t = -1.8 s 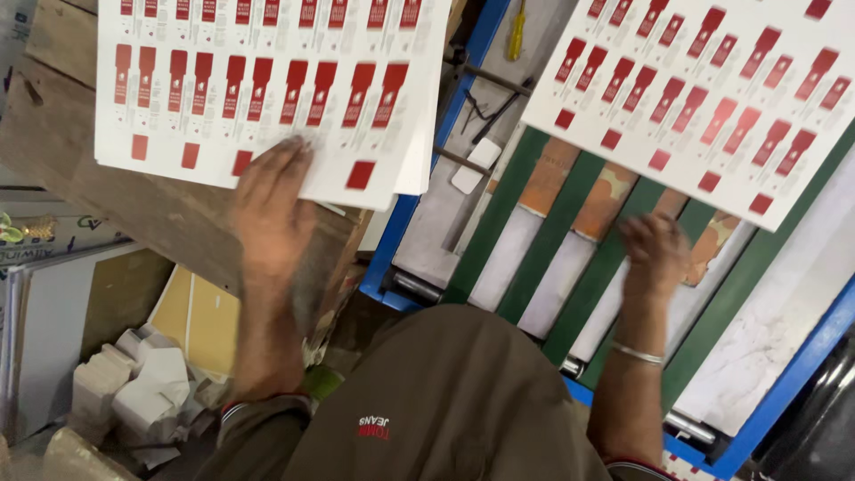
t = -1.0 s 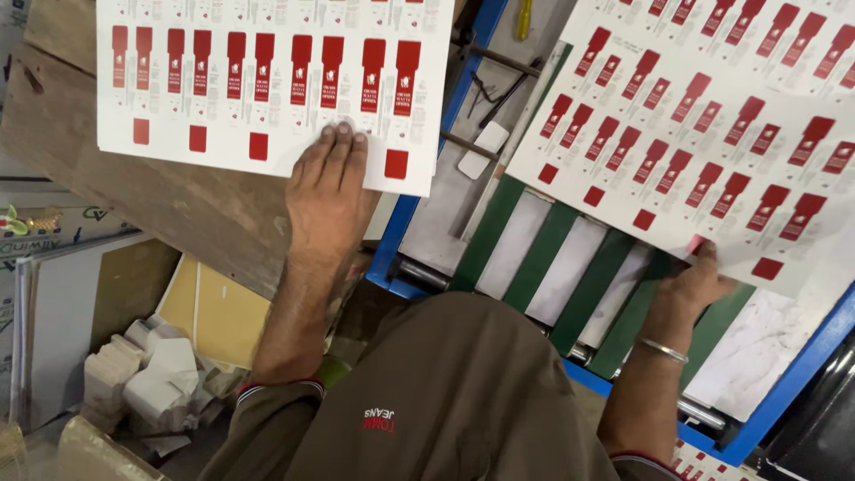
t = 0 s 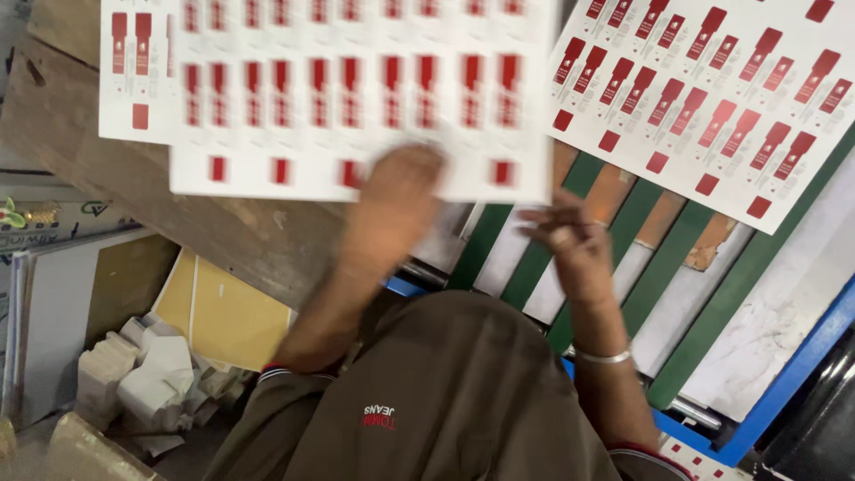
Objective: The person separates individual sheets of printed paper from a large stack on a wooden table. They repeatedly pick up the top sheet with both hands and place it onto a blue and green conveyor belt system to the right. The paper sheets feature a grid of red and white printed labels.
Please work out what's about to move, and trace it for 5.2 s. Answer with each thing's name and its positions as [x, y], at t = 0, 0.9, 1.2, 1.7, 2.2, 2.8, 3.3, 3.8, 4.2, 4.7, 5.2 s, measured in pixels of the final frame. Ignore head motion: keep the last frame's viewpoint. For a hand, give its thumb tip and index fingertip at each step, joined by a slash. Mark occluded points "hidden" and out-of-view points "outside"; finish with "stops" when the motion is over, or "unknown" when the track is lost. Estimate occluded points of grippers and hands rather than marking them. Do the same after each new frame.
white sheet with red labels: [361, 69] [674, 171] [675, 151] [736, 52] [736, 52] [736, 52] [736, 52] hidden hidden hidden hidden
white sheet with red labels: [134, 60] [134, 60] [134, 60] [298, 52] [587, 119] [665, 180] [665, 145] [719, 45] stops
white sheet with red labels: hidden hidden hidden [268, 45] [268, 45] [268, 45] [273, 57] [437, 105] [653, 138] [650, 183] [663, 154]
left hand: [428, 196]/[437, 160] [374, 158]/[369, 132] [375, 161]/[366, 134] [358, 170]/[359, 131] [445, 195]/[419, 131] [380, 155]/[369, 121] [360, 165]/[358, 126] [504, 237]/[509, 187] [400, 169]/[372, 108] [376, 153]/[372, 124] [358, 164]/[360, 127]
right hand: [562, 226]/[561, 195] [697, 268]/[707, 254] [702, 246]/[707, 233] [596, 229]/[586, 214] [655, 218]/[691, 194] [689, 276]/[711, 265] [672, 248]/[663, 239] [547, 232]/[548, 189] [706, 241]/[735, 228] [690, 279]/[711, 270] [692, 254]/[691, 241]

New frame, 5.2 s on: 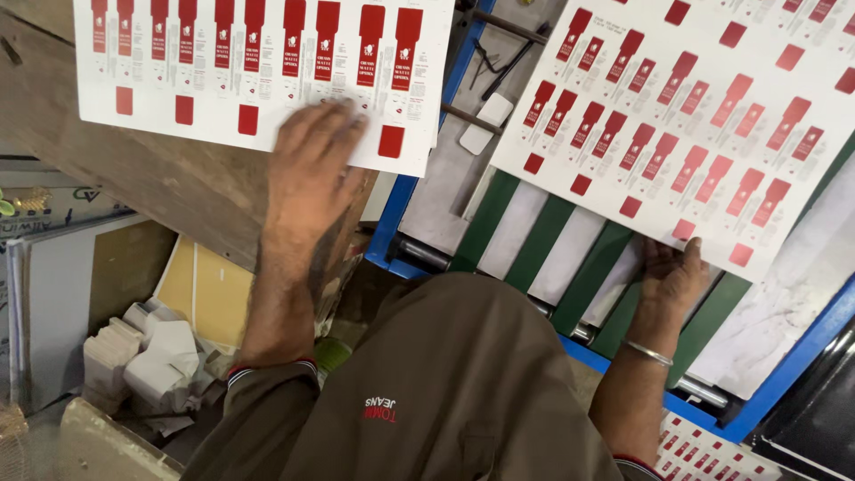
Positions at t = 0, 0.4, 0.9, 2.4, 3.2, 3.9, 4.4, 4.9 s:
white sheet with red labels: [675, 136] [686, 116] [686, 116] [686, 116] hidden hidden hidden hidden
white sheet with red labels: [261, 43] [266, 38] [506, 109] [770, 32] [770, 32] [770, 32] [770, 32] hidden
white sheet with red labels: hidden hidden [178, 43] [247, 31] [664, 113] [672, 156] [736, 34] [736, 34]
white sheet with red labels: hidden hidden hidden hidden [263, 34] [263, 34] [249, 36] [501, 90]
left hand: [357, 153]/[358, 115] [321, 150]/[331, 107] [469, 206]/[454, 148] [319, 129]/[318, 93] [407, 162]/[376, 92] [381, 147]/[376, 111] [328, 138]/[334, 95] [493, 217]/[484, 152]
right hand: [702, 240]/[701, 226] [629, 223]/[621, 211] [620, 199]/[652, 165] [665, 231]/[654, 219] [716, 225]/[751, 205] [706, 250]/[724, 236] [651, 230]/[643, 221] [619, 197]/[647, 166]

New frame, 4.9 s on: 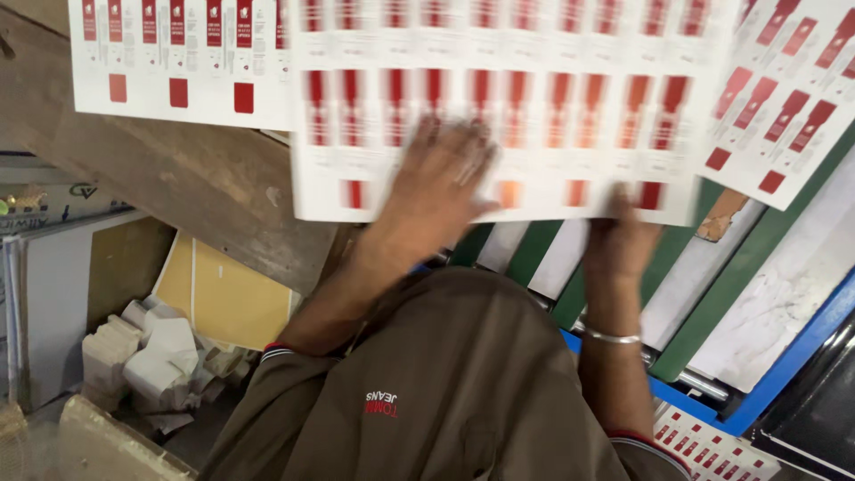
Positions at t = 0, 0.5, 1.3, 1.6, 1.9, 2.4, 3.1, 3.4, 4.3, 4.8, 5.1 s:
white sheet with red labels: [501, 83] [668, 161] [667, 127] [723, 16] [723, 16] [723, 16] [723, 16] [723, 16] hidden hidden hidden
white sheet with red labels: [180, 29] [180, 29] [252, 45] [304, 50] [458, 88] [682, 135] [663, 144] [673, 123] outside stops
white sheet with red labels: hidden hidden hidden [263, 51] [263, 51] [263, 51] [263, 51] [263, 51] [450, 75] [689, 133] [672, 142]
left hand: [494, 212]/[484, 146] [386, 137]/[380, 98] [340, 143]/[341, 103] [376, 164]/[385, 123] [533, 272]/[537, 227] [504, 315]/[511, 260] [364, 135]/[365, 95] [355, 140]/[367, 107] [509, 225]/[507, 161] [376, 129]/[355, 88] [368, 131]/[359, 101]
right hand: [619, 191]/[647, 160] [721, 264]/[745, 255] [686, 242]/[682, 232] [614, 221]/[611, 198] [580, 199]/[604, 169] [745, 256]/[775, 249] [715, 246]/[750, 237] [728, 223]/[750, 212] [576, 180]/[586, 149] [726, 248]/[742, 234] [706, 250]/[717, 232]

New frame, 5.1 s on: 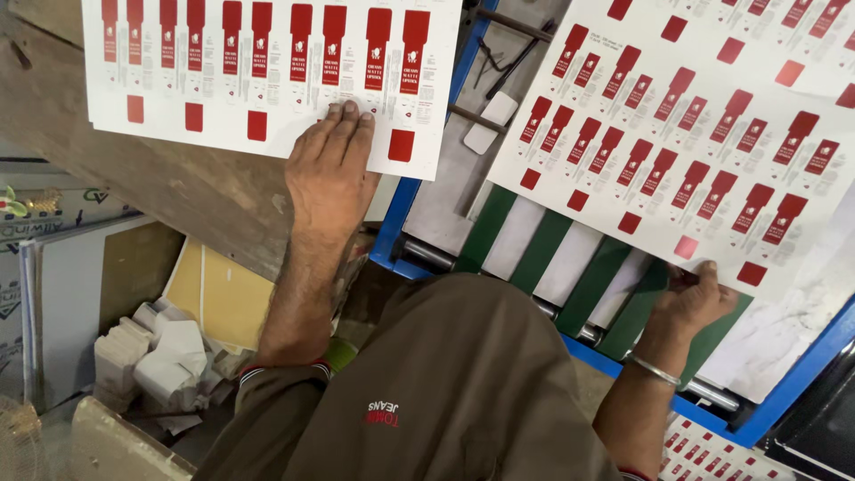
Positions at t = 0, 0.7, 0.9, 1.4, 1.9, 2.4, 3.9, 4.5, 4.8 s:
white sheet with red labels: [675, 158] [740, 22] [740, 22] [740, 22] [740, 22] [740, 22] hidden hidden hidden
white sheet with red labels: [270, 43] [298, 43] [455, 86] [689, 132] [669, 163] [684, 132] [735, 40] [735, 40] hidden
white sheet with red labels: hidden [270, 45] [270, 45] [270, 45] [270, 45] [270, 45] [702, 165] [767, 167] [777, 148]
left hand: [373, 145]/[365, 116] [367, 156]/[370, 115] [507, 222]/[517, 174] [384, 145]/[356, 94] [374, 141]/[361, 110] [370, 151]/[362, 113] [398, 131]/[385, 98] [380, 146]/[386, 108] [389, 154]/[383, 113]
right hand: [711, 263]/[723, 245] [647, 227]/[643, 210] [561, 225]/[561, 181] [735, 238]/[766, 221] [701, 259]/[721, 243] [707, 230]/[707, 215] [717, 256]/[732, 245] [740, 229]/[745, 211] [731, 228]/[719, 216]

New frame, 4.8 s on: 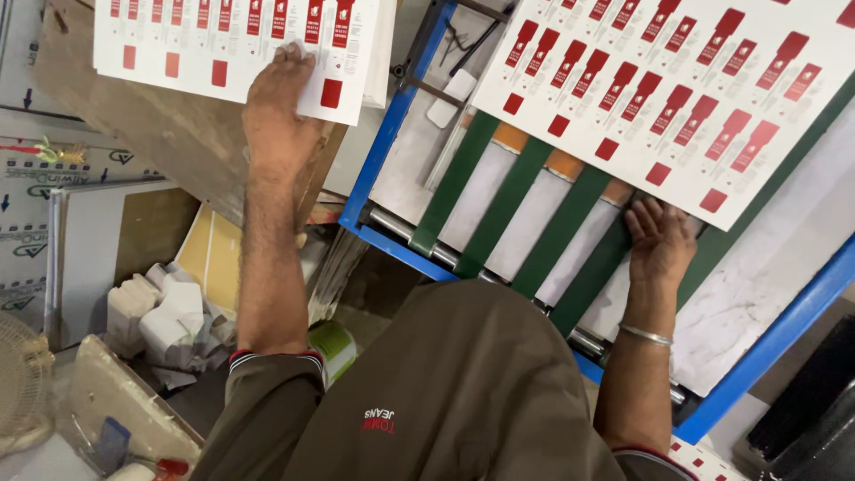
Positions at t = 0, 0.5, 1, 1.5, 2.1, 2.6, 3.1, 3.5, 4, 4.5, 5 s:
white sheet with red labels: [648, 87] [652, 28] [652, 28] [652, 28] [652, 28] hidden hidden hidden hidden hidden hidden
white sheet with red labels: [234, 20] outside [390, 38] [666, 62] [645, 71] outside outside outside outside hidden hidden
white sheet with red labels: hidden hidden outside outside outside outside [556, 42] [624, 100] [619, 74] outside outside
white sheet with red labels: hidden hidden hidden hidden hidden hidden outside outside outside outside [566, 25]
left hand: [319, 99]/[309, 58] [316, 118]/[310, 62] [432, 175]/[444, 129] [325, 105]/[298, 41] [320, 91]/[302, 52] [284, 85]/[281, 39] [368, 122]/[335, 47] [315, 82]/[297, 49] [310, 86]/[297, 48] [383, 122]/[389, 75] [330, 97]/[296, 32]
right hand: [674, 209]/[668, 199] [621, 235]/[613, 228] [479, 193]/[486, 156] [692, 185]/[714, 170] [680, 172]/[699, 156] [571, 158]/[569, 149] [611, 151]/[638, 127] [658, 202]/[682, 189] [644, 179]/[652, 170] [492, 156]/[493, 129] [654, 167]/[694, 149]

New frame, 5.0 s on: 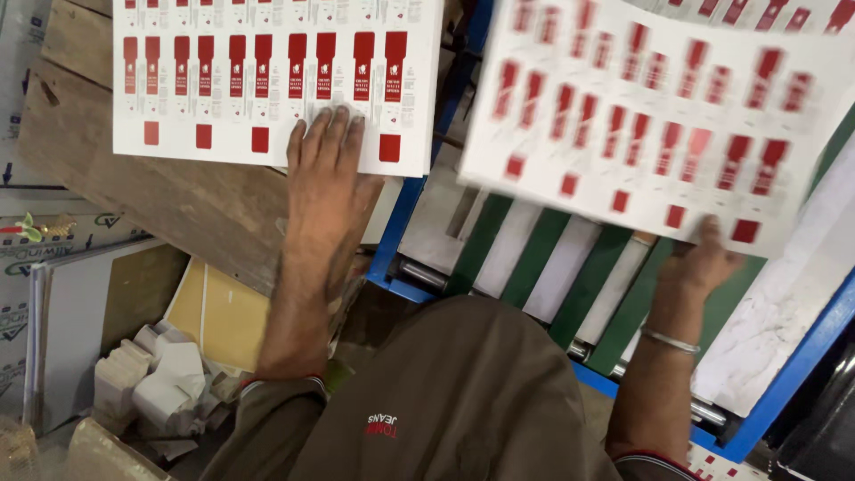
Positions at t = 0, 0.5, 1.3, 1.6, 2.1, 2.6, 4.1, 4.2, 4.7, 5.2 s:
white sheet with red labels: [648, 114] [654, 163] [626, 151] [626, 151] [626, 151] [626, 151] hidden hidden hidden hidden
white sheet with red labels: [274, 51] [274, 51] [274, 82] [453, 117] [683, 157] [661, 169] [701, 39] stops
white sheet with red labels: hidden hidden hidden [273, 77] [273, 77] [273, 77] [677, 141] [690, 163] [656, 169] [669, 127]
left hand: [393, 181]/[359, 122] [379, 167]/[358, 126] [356, 175]/[353, 134] [520, 243]/[525, 199] [400, 185]/[378, 131] [371, 172]/[368, 145] [400, 180]/[376, 122] [391, 180]/[375, 128] [381, 173]/[378, 140] [347, 172]/[348, 138]
right hand: [705, 218]/[740, 199] [706, 259]/[731, 249] [664, 241]/[653, 230] [562, 237]/[568, 195] [737, 251]/[756, 237] [696, 260]/[713, 243] [726, 235]/[763, 221] [735, 249]/[756, 247] [692, 252]/[715, 235] [677, 235]/[669, 228]

